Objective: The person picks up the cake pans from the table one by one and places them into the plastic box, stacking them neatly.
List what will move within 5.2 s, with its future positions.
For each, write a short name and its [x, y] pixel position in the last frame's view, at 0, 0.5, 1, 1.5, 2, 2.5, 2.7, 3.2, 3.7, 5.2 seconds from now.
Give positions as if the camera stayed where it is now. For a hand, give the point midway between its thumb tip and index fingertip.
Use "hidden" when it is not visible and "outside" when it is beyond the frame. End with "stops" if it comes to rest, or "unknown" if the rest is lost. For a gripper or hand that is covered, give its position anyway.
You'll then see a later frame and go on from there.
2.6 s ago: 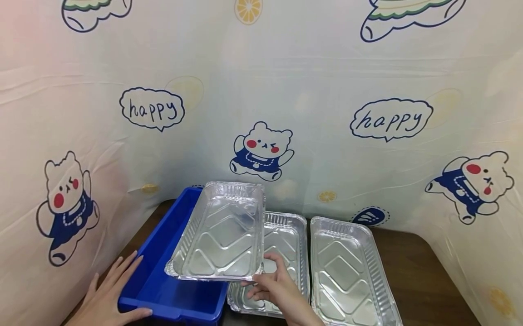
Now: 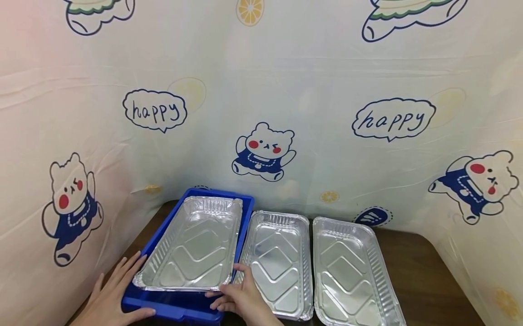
right hand: [217, 278] [216, 280] [214, 281] [211, 281] [211, 286] [204, 294] [205, 295] [205, 295] [201, 294] [229, 293]

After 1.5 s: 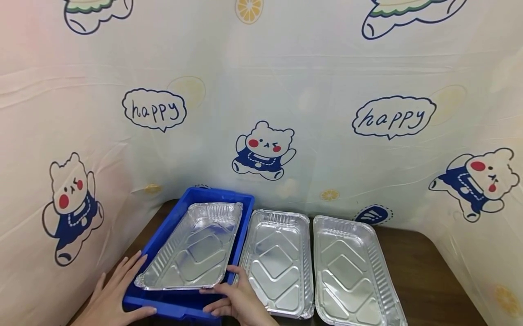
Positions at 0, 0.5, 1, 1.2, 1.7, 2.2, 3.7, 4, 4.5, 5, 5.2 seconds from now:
right hand: [212, 280] [212, 285] [205, 293] [205, 294] [206, 294] [202, 293] [230, 292] [241, 294] [253, 295] [262, 298] [265, 299]

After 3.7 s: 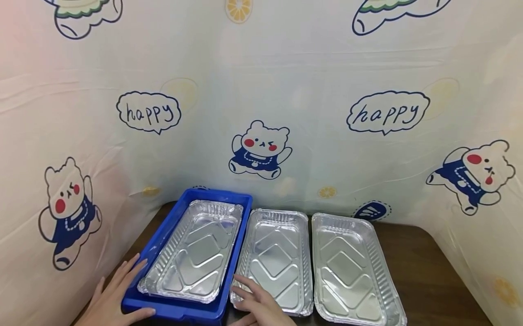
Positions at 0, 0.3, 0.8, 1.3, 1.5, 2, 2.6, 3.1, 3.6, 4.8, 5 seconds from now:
right hand: [228, 292] [240, 293] [252, 294] [260, 297] [263, 298] [268, 301] [281, 304] [284, 302] [287, 303] [295, 302] [297, 302]

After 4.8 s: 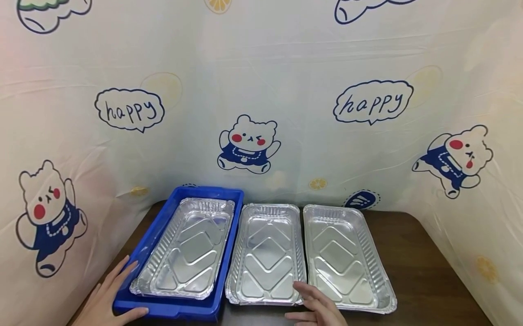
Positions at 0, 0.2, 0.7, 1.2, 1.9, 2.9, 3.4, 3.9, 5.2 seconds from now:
aluminum foil cake pan: [343, 255] [343, 255] [343, 255] [343, 255] [343, 255] [343, 255] [343, 255] [343, 255] [283, 221]
right hand: [290, 293] [292, 293] [296, 294] [301, 293] [306, 291] [321, 287] [359, 278] [410, 274] [326, 248]

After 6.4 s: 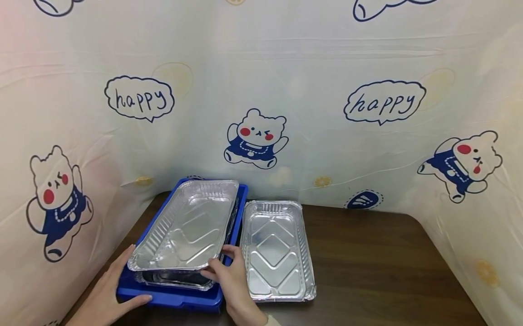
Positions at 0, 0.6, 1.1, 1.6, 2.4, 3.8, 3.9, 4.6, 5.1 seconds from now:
aluminum foil cake pan: [193, 226] [193, 238] [193, 238] [193, 238] [193, 238] [193, 238] [193, 238] hidden hidden
aluminum foil cake pan: [275, 249] [275, 249] [275, 249] [273, 249] [277, 245] [216, 223] [207, 225] [195, 233] [194, 233]
right hand: [206, 255] [240, 267] [298, 270] [303, 279] [311, 273] [241, 248] [234, 249] [210, 254] [208, 255]

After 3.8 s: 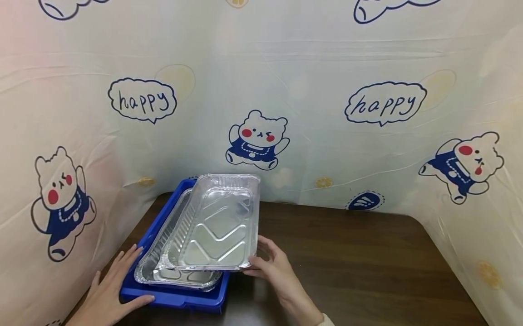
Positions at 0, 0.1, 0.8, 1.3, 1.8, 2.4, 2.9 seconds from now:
aluminum foil cake pan: [217, 224] [209, 226] [197, 233] [196, 233] [195, 234] [194, 235] hidden
right hand: [242, 248] [236, 249] [212, 254] [210, 256] stops

